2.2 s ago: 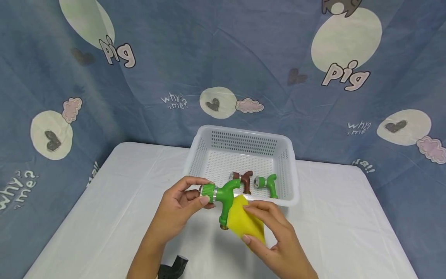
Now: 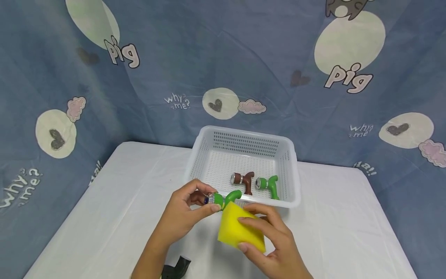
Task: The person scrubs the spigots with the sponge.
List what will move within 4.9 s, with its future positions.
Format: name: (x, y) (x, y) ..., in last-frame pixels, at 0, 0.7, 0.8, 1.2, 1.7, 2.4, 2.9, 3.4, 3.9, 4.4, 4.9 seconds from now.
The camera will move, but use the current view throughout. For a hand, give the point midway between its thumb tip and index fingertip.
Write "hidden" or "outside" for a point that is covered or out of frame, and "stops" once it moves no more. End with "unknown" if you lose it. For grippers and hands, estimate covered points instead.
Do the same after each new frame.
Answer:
green spigot: (224, 201) (227, 202) (228, 202) (229, 203) (226, 200) (232, 205) (229, 201) (225, 204) (230, 199) (228, 214) (235, 219)
yellow sponge: (240, 227) (258, 220) (260, 217) (253, 218) (254, 231) (254, 221) (252, 230) (246, 218) (241, 229) (255, 218) (262, 211)
left hand: (211, 199) (209, 197) (209, 197) (209, 198) (206, 195) (213, 201) (208, 197) (214, 203) (212, 197) (220, 206) (226, 214)
right hand: (232, 231) (251, 216) (254, 212) (246, 213) (246, 223) (247, 218) (244, 225) (236, 222) (229, 233) (244, 221) (248, 213)

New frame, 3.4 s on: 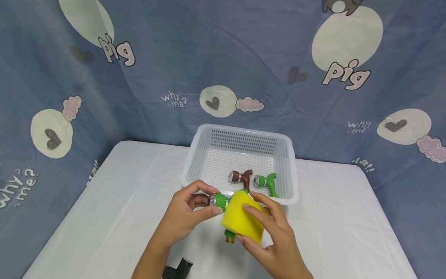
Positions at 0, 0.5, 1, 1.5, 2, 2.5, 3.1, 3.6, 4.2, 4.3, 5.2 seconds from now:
green spigot: (223, 203) (227, 198) (226, 213) (233, 217) (235, 217) (233, 217) (230, 213) (226, 209) (227, 207) (226, 204) (233, 224)
yellow sponge: (244, 217) (238, 227) (253, 217) (260, 210) (275, 207) (260, 211) (266, 208) (245, 221) (262, 209) (261, 210) (252, 217)
left hand: (212, 201) (209, 196) (217, 205) (224, 213) (223, 212) (224, 212) (214, 205) (213, 198) (210, 196) (209, 195) (216, 209)
right hand: (233, 221) (226, 231) (241, 220) (246, 211) (259, 206) (245, 211) (254, 208) (235, 222) (252, 209) (248, 212) (248, 210)

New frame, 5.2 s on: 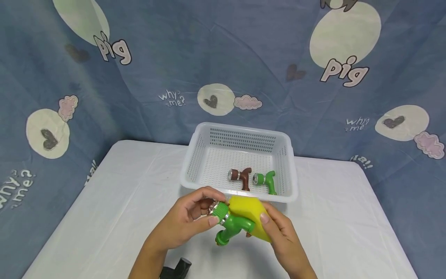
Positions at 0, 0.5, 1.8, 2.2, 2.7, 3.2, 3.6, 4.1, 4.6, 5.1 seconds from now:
green spigot: (231, 223) (227, 222) (227, 227) (226, 222) (221, 203) (219, 193) (221, 193) (214, 185) (218, 187) (212, 180)
yellow sponge: (251, 215) (246, 220) (245, 221) (243, 223) (243, 220) (239, 224) (246, 215) (242, 222) (241, 221) (259, 212)
left hand: (214, 208) (212, 210) (215, 208) (212, 203) (203, 191) (200, 187) (201, 191) (194, 187) (198, 189) (194, 180)
right hand: (247, 208) (232, 218) (227, 223) (223, 224) (232, 218) (228, 223) (234, 215) (233, 219) (231, 222) (253, 209)

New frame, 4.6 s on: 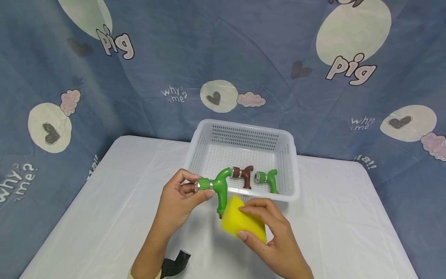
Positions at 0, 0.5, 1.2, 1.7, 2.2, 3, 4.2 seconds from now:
green spigot: (220, 185) (214, 177) (220, 157) (220, 167) stops
yellow sponge: (242, 219) (261, 211) (291, 193) (288, 193) (288, 192) (291, 197) (308, 246)
left hand: (200, 186) (196, 177) (204, 153) (209, 163) (207, 165) (204, 157) (178, 219)
right hand: (233, 220) (255, 208) (289, 187) (284, 188) (284, 188) (286, 195) (299, 247)

